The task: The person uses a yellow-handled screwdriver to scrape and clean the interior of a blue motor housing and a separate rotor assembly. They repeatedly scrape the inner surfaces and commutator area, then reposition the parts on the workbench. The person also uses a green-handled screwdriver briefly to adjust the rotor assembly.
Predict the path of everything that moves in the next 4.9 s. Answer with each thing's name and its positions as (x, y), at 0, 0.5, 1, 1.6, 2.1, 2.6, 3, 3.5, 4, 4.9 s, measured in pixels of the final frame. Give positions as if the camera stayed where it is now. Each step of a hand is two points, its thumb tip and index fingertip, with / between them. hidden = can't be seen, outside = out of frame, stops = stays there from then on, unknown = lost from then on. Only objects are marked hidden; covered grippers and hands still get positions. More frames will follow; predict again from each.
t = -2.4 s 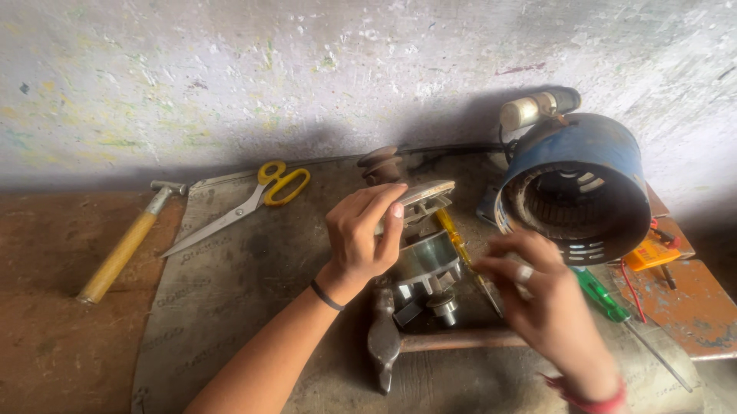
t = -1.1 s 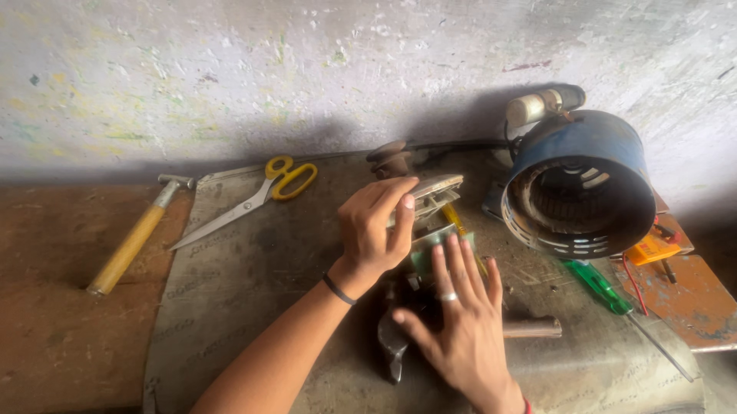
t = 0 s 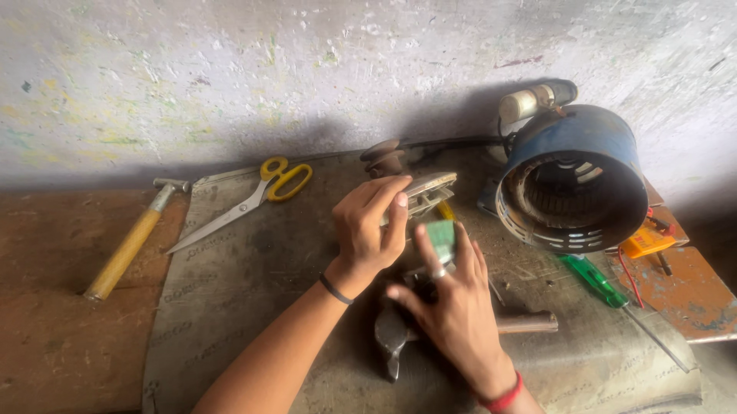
green sandpaper strip: (439, 241) (433, 250) (432, 250) (441, 252) (434, 237) (438, 256) (437, 236) (449, 258) (439, 232) (509, 247)
left hand: (401, 194)/(408, 180) (402, 192)/(409, 179) (402, 190)/(409, 177) (403, 185)/(411, 173) (401, 191)/(410, 178) (403, 189)/(409, 175) (404, 190)/(410, 177) (392, 190)/(405, 177) (407, 204)/(408, 177) (381, 196)/(405, 176)
right hand: (389, 297)/(420, 230) (387, 309)/(403, 249) (379, 316)/(403, 255) (397, 308)/(419, 247) (404, 285)/(416, 239) (399, 300)/(413, 252) (404, 281)/(416, 239) (398, 305)/(425, 241) (401, 284)/(423, 230) (491, 265)/(516, 235)

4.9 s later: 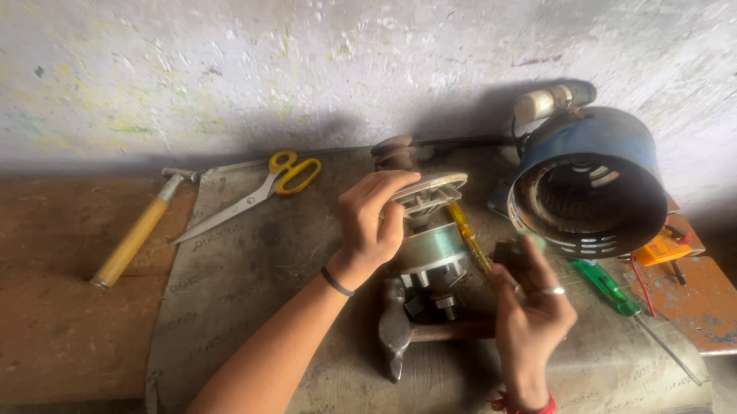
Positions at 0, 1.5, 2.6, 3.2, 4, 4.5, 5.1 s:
metal rotor assembly with fan and pulley: (424, 223) (426, 221) (440, 213) (441, 223) (438, 221) stops
green sandpaper strip: (518, 250) hidden (545, 280) (502, 252) (455, 240) (456, 236) (451, 230)
left hand: (388, 195)/(413, 174) (427, 196)/(416, 172) (421, 207)/(442, 176) stops
right hand: (499, 267)/(526, 237) (463, 246)/(457, 218) (550, 250)/(567, 246) (501, 259)/(498, 243) (453, 255)/(478, 224) (433, 242)/(480, 210) (443, 224)/(464, 199)

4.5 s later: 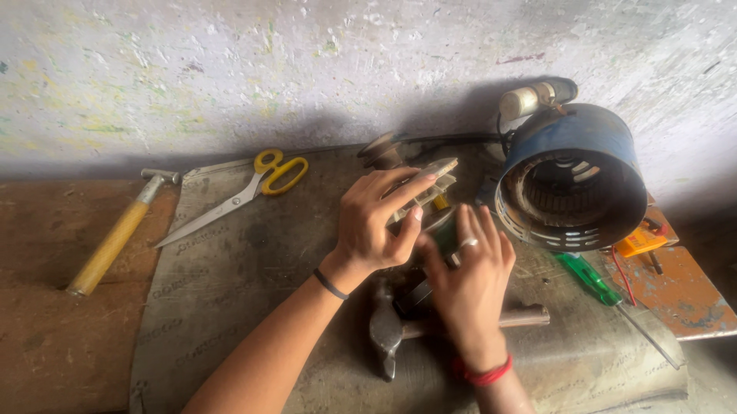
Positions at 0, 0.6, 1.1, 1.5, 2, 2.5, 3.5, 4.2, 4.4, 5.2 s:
green sandpaper strip: (443, 231) (439, 226) (430, 241) (428, 242) (447, 216) (444, 221) (450, 218) (441, 247) (447, 222) (440, 239)
right hand: (421, 237)/(468, 204) (431, 220)/(452, 194) (416, 251)/(448, 212) (422, 247)/(435, 222) (457, 210)/(456, 235) (432, 221)/(456, 194) (451, 221)/(462, 204) (454, 224)/(462, 211) (456, 223)/(461, 210) (427, 247)/(448, 220)

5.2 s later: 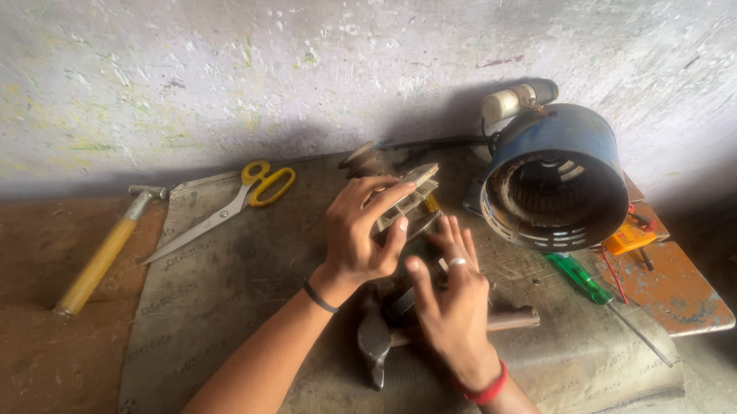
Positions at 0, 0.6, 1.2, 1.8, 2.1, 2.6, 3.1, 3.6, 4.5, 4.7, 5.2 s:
green sandpaper strip: (424, 248) (429, 241) (422, 238) (424, 231) (427, 235) (426, 238) (426, 240) (420, 219) (429, 224) (431, 226) (423, 252)
right hand: (411, 257)/(432, 230) (412, 241)/(439, 209) (418, 224)/(436, 199) (418, 236)/(433, 202) (421, 233)/(442, 208) (431, 224)/(443, 208) (422, 245)/(441, 220) (417, 226)/(433, 204) (425, 236)/(438, 212) (415, 263)/(424, 238) (409, 254)/(443, 207)

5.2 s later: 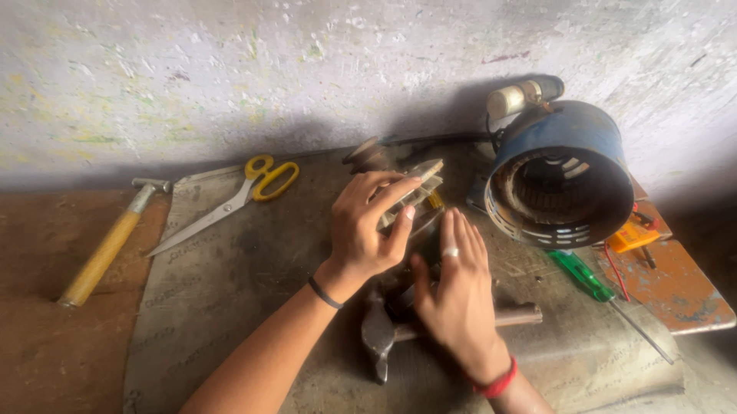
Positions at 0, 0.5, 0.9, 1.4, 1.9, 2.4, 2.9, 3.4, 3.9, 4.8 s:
green sandpaper strip: (432, 250) (433, 242) (435, 236) (440, 229) (441, 265) (442, 301) stops
right hand: (418, 251)/(453, 205) (433, 218)/(440, 205) (433, 242)/(460, 210) (450, 220)/(455, 240) (420, 277)/(420, 252) (631, 177)/(592, 187) (551, 191)/(538, 188) (432, 261)/(444, 209) (435, 230)/(444, 216) (432, 255)/(444, 226)

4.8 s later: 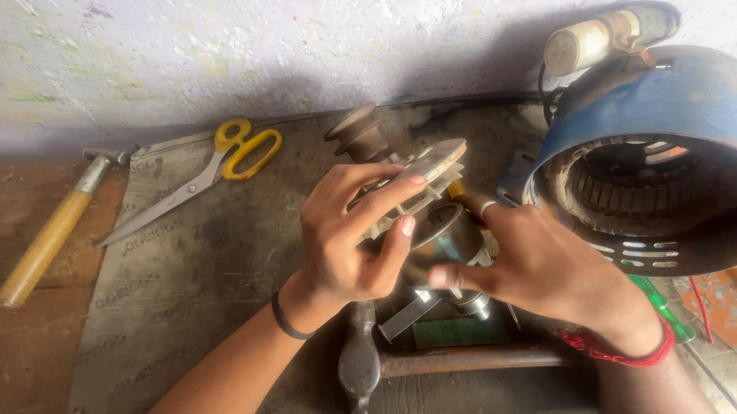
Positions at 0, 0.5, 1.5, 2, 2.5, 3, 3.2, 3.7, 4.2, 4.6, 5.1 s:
metal rotor assembly with fan and pulley: (419, 216) (418, 217) (420, 217) (417, 216) (411, 226) (418, 224) (416, 223) (416, 223) (428, 226) (426, 232) (417, 227)
yellow-handled screwdriver: (458, 192) (458, 192) (458, 192) (458, 192) (458, 192) (458, 192) (458, 192) (458, 192) (493, 262) (510, 259) outside
left hand: (406, 216)/(416, 178) (404, 217)/(419, 179) (407, 217)/(420, 181) (403, 217)/(420, 176) (382, 209)/(394, 172) (381, 201)/(390, 177) (306, 151)/(336, 163) (323, 133)/(325, 113) (433, 223)/(429, 171) (407, 214)/(414, 165) (381, 218)/(391, 164)
right hand: (439, 274)/(463, 228) (419, 281)/(464, 191) (429, 235)/(452, 211) (454, 260)/(453, 245) (455, 322)/(447, 264) (450, 299)/(484, 257) (501, 304)/(509, 314) (536, 345)/(543, 336) (510, 272)/(519, 257) (527, 292)/(532, 283) (658, 204)/(669, 199)

